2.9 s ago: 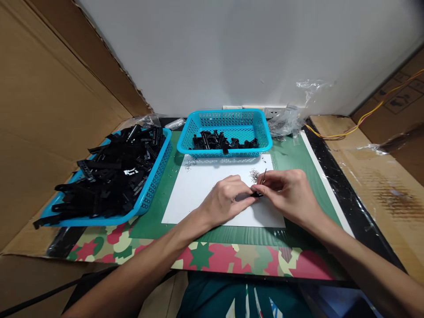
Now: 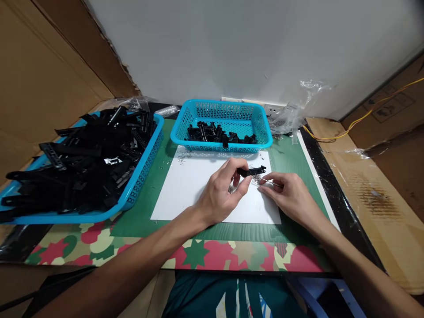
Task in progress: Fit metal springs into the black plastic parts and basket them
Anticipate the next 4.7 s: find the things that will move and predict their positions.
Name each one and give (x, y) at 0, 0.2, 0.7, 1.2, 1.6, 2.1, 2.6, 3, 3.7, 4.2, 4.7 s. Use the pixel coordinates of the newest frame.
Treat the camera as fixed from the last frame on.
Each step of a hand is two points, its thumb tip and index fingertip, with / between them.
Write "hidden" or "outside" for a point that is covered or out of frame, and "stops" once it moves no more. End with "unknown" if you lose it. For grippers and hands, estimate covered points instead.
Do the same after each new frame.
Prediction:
black plastic part: (252, 171) (254, 165) (253, 159) (253, 162) (254, 161) (257, 170) (259, 172) (255, 170) (262, 192) stops
thin metal pin tool: (266, 184) (263, 186) (271, 169) (272, 176) (269, 185) (264, 197) (264, 202) (263, 189) (268, 173) (264, 168) (267, 174)
left hand: (248, 179)/(248, 172) (247, 177)/(255, 172) (253, 176)/(255, 177) (252, 180)/(251, 184) (253, 180)/(258, 170) (250, 184)/(253, 169) (248, 184)/(254, 173) (248, 184)/(249, 180) (258, 196)/(256, 191) (257, 197)/(255, 195) (255, 194)/(255, 192)
right hand: (259, 187)/(259, 187) (263, 189)/(262, 192) (254, 172)/(256, 177) (257, 177)/(256, 180) (271, 177)/(268, 175) (264, 191)/(256, 184) (262, 193)/(250, 186) (269, 181)/(255, 182) (270, 173)/(259, 174) (257, 177)/(257, 180) (261, 178)/(260, 180)

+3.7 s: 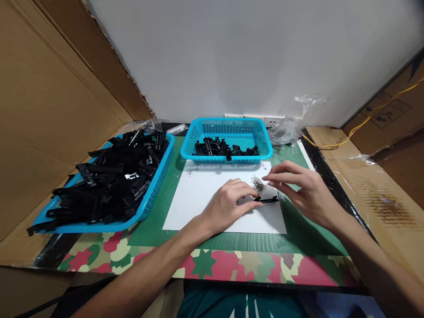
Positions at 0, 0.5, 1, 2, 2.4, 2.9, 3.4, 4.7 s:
black plastic part: hidden hidden hidden hidden hidden hidden (45, 168) (244, 179)
left hand: (263, 205)/(260, 200) (262, 206)/(260, 204) (260, 203)/(260, 201) (183, 134)/(188, 135) (112, 165)/(110, 164) (118, 183)/(116, 180) (76, 161)/(76, 160) (257, 182)/(258, 171)
right hand: (272, 183)/(262, 184) (261, 187)/(261, 190) (264, 187)/(263, 190) (281, 175)/(272, 173) (264, 175)/(259, 177) (255, 178)/(256, 182) (256, 178)/(258, 182) (266, 184)/(267, 187)

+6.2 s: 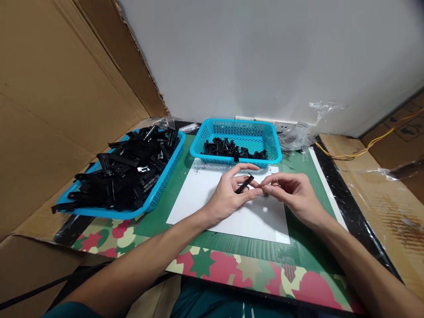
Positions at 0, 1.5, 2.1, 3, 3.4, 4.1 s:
black plastic part: (244, 184) (245, 184) (263, 187) (267, 213) stops
thin metal pin tool: hidden hidden (304, 183) (283, 200) (282, 201) (281, 203)
left hand: (267, 191)/(259, 170) (264, 188)/(258, 172) (264, 197)/(267, 183) (260, 214)/(265, 218) (263, 217)/(262, 222) (265, 218)/(263, 221)
right hand: (264, 187)/(261, 189) (265, 191)/(264, 192) (287, 186)/(293, 193) (277, 209)/(286, 219) (278, 209)/(284, 221) (280, 209)/(278, 215)

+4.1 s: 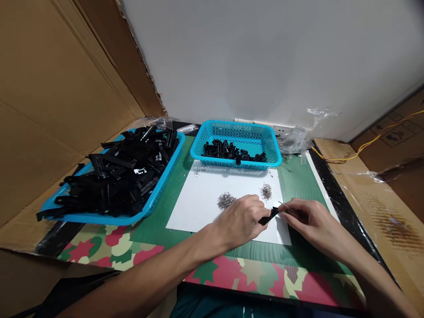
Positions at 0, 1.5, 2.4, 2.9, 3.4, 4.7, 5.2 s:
black plastic part: (268, 216) (261, 190) (232, 169) (261, 186) (262, 184) stops
thin metal pin tool: (284, 205) (301, 176) (246, 209) (294, 191) hidden (279, 223) (278, 224)
left hand: (268, 220)/(265, 223) (266, 194)/(268, 188) (237, 170)/(240, 173) (263, 185)/(260, 191) (268, 191)/(258, 195) (266, 198)/(260, 175) (266, 197)/(261, 177)
right hand: (283, 211)/(280, 217) (290, 183)/(285, 184) (244, 213)/(240, 216) (267, 196)/(266, 198) (265, 197)/(258, 195) (277, 199)/(268, 199) (278, 202)/(266, 198)

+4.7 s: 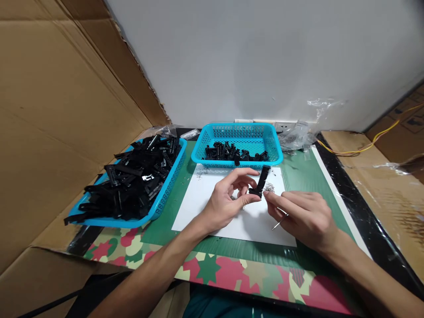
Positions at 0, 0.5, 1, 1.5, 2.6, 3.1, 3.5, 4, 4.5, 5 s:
black plastic part: (261, 182) (261, 183) (262, 185) (264, 185) (269, 193) (272, 208) (267, 209) (265, 210) (270, 191) (221, 152)
thin metal pin tool: (277, 224) (275, 226) (278, 224) (290, 220) (284, 216) (278, 201) (273, 188) (273, 190) (307, 166) hidden
left hand: (263, 199)/(256, 176) (263, 198)/(258, 178) (261, 199)/(263, 185) (264, 202)/(263, 187) (261, 194)/(269, 189) (265, 216)/(265, 207) (267, 218)/(264, 214) (267, 215)/(263, 217) (261, 196)/(263, 185) (230, 155)/(228, 149)
right hand: (274, 199)/(266, 200) (276, 202)/(263, 199) (274, 201)/(263, 204) (271, 204)/(262, 208) (272, 198)/(268, 202) (282, 186)/(267, 185) (264, 197)/(269, 193) (263, 200)/(268, 205) (291, 171)/(293, 169) (280, 184)/(275, 182)

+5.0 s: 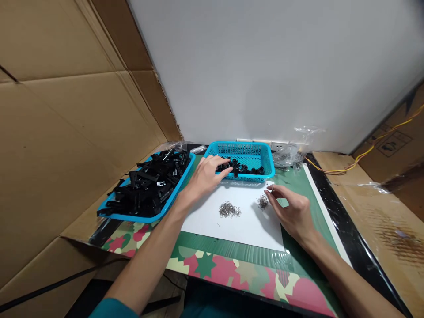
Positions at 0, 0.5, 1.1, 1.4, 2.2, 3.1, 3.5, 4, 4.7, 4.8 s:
black plastic part: hidden hidden hidden hidden (177, 168) (250, 181) (251, 198) (246, 193) stops
thin metal pin tool: hidden hidden (224, 230) (223, 233) (263, 203) hidden hidden (267, 199) stops
left hand: (231, 168)/(230, 163) (163, 171)/(165, 169) (163, 181)/(160, 179) (161, 185)/(158, 181) (179, 165)/(176, 164) (249, 189)/(244, 186) (253, 201)/(254, 198) (259, 201)/(256, 196) (258, 197)/(254, 201) (258, 198)/(253, 201)
right hand: (271, 193)/(267, 192) (243, 222)/(236, 226) (229, 230)/(221, 233) (228, 234)/(223, 236) (255, 206)/(256, 209) (259, 198)/(260, 203) (256, 201)/(256, 205) stops

